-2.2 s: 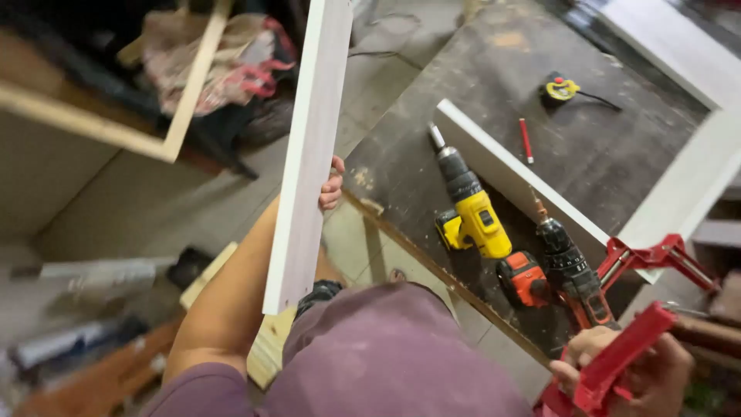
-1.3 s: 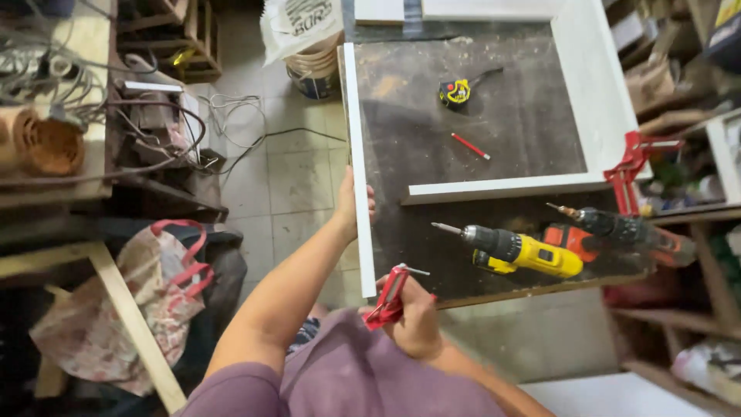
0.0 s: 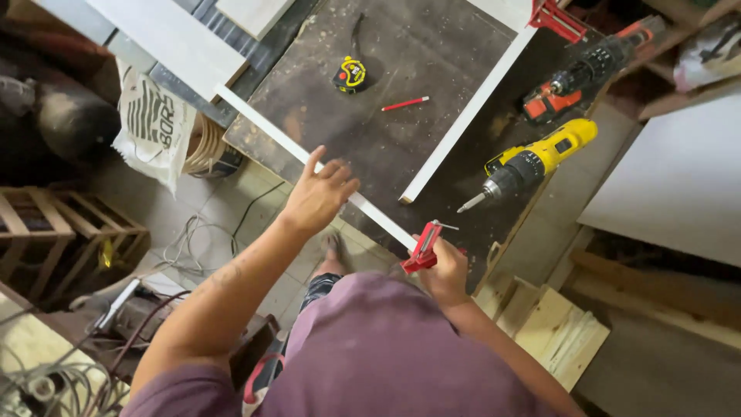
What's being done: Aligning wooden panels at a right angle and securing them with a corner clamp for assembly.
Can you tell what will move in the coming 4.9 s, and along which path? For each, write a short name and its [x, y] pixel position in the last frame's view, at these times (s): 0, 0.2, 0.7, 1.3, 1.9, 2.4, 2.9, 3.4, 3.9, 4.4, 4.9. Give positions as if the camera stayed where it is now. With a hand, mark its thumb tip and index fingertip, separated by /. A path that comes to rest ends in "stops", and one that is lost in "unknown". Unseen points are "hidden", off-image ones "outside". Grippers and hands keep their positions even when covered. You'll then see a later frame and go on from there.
white wooden panel: [318, 169] [313, 159] [294, 143] [292, 144] [293, 146] [295, 138] stops
red corner clamp: [424, 247] [425, 241] [413, 238] [419, 238] [420, 242] [403, 263] [372, 221] [326, 177] [380, 194] [393, 193] [398, 192]
left hand: [349, 191]/[352, 185] [348, 179]/[344, 183] [329, 165]/[339, 162] [331, 162]/[342, 163] [328, 168]/[339, 159] [349, 175]/[361, 159] [342, 207]/[337, 197] [277, 156]/[270, 176] [330, 187]/[335, 202] [346, 192]/[352, 206] [354, 195]/[358, 207]
right hand: [406, 249]/[414, 238] [406, 236]/[419, 226] [395, 223]/[402, 230] [401, 222]/[408, 234] [400, 226]/[407, 237] [385, 264]/[402, 264] [364, 255]/[376, 206] [364, 208]/[354, 212] [428, 225]/[422, 223] [437, 217]/[435, 213] [445, 212]/[443, 211]

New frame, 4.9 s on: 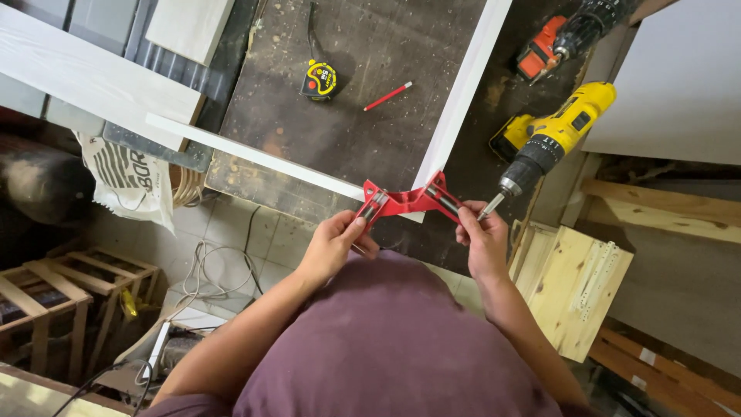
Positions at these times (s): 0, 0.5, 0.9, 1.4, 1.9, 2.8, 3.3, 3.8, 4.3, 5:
left hand: [363, 219]/[370, 229] [368, 227]/[375, 238] [377, 230]/[382, 243] [377, 248]/[356, 202] [379, 209]/[397, 199] [388, 202]/[396, 200] stops
right hand: [461, 209]/[459, 207] [464, 202]/[461, 200] [461, 195]/[459, 193] [461, 196]/[460, 196] [464, 197]/[459, 198] [474, 209]/[481, 190] [474, 225]/[466, 217] [466, 218]/[483, 206] [476, 188]/[471, 193] [470, 202]/[464, 195]

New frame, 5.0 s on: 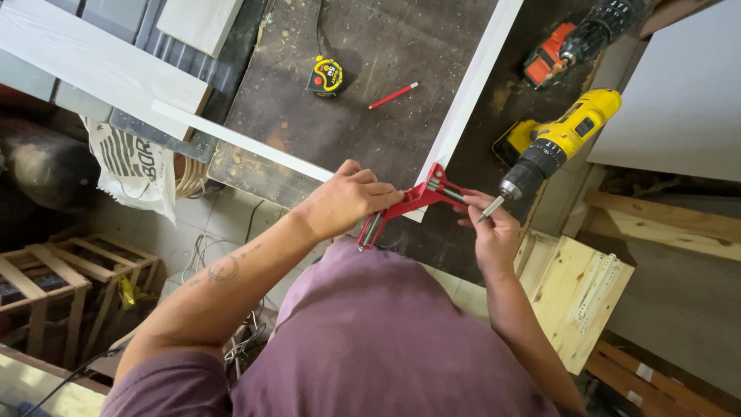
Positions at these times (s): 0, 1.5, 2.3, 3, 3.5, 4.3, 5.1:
left hand: [383, 200]/[395, 201] [352, 185]/[348, 190] [352, 186]/[347, 191] [352, 185]/[347, 190] [353, 185]/[347, 190] [351, 182]/[351, 186] [365, 232]/[378, 244]
right hand: [470, 205]/[464, 198] [412, 221]/[423, 206] [412, 220]/[423, 210] [412, 220]/[421, 210] [414, 222]/[425, 214] [407, 220]/[414, 203] [406, 221]/[411, 201]

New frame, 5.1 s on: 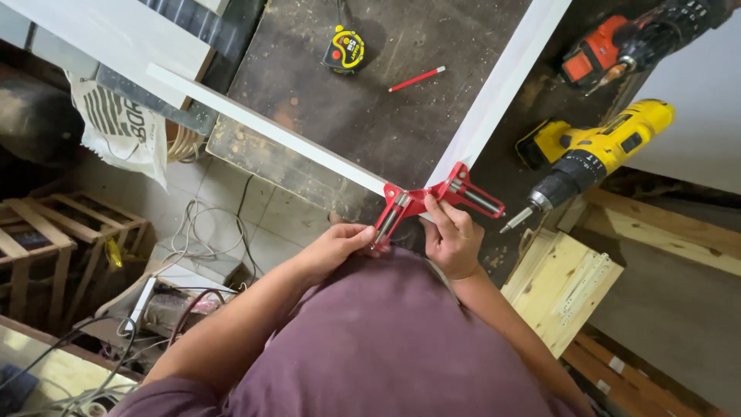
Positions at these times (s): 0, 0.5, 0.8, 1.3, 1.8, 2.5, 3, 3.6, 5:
left hand: [377, 228]/[389, 240] [381, 254]/[371, 237] [384, 252]/[381, 250] [378, 246]/[359, 246] [386, 260]/[366, 221] [386, 247]/[372, 254] [380, 250]/[361, 254] [376, 247]/[364, 242] [438, 224]/[441, 211]
right hand: [421, 220]/[429, 199] [422, 220]/[428, 198] [422, 218]/[429, 197] [421, 218]/[427, 198] [422, 219]/[428, 198] [422, 219]/[428, 197] [422, 219]/[427, 199] [421, 219]/[428, 197] [428, 231]/[442, 219]

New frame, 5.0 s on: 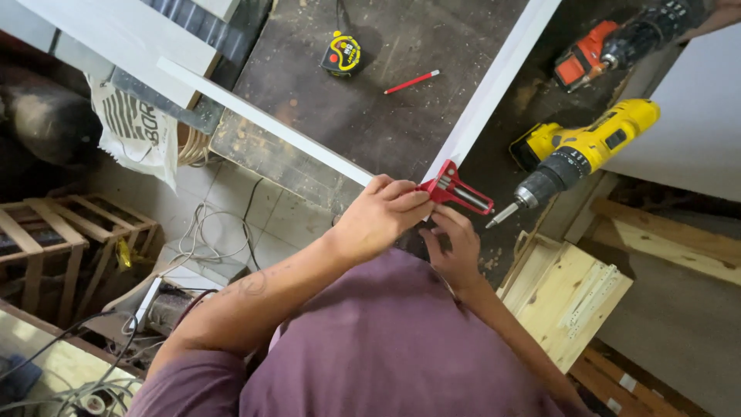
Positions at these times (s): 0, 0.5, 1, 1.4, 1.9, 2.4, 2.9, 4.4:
left hand: [426, 217]/[430, 206] [430, 220]/[449, 192] [422, 216]/[451, 194] [415, 217]/[448, 194] [419, 214]/[449, 196] [423, 213]/[450, 195] [425, 211]/[449, 196] [376, 248]/[362, 251]
right hand: [421, 229]/[435, 216] [468, 215]/[496, 195] [486, 203]/[493, 198] [464, 222]/[495, 204] [474, 218]/[492, 213] [493, 195]/[489, 213] [494, 198]/[474, 222] [400, 213]/[423, 178]

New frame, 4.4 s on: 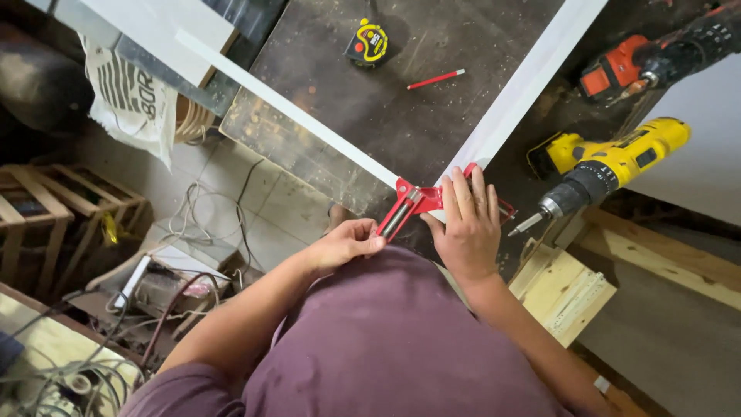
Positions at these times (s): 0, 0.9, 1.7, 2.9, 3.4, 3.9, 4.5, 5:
left hand: [387, 244]/[373, 247] [392, 256]/[374, 245] [390, 231]/[394, 249] [379, 239]/[376, 241] [382, 246]/[369, 241] [380, 243]/[372, 250] [386, 246]/[376, 242] [359, 242]/[355, 219]
right hand: [416, 212]/[444, 178] [421, 209]/[447, 178] [415, 209]/[438, 171] [430, 200]/[424, 191] [419, 198]/[419, 190] [409, 203]/[426, 195] [425, 204]/[428, 190] [419, 217]/[456, 190]

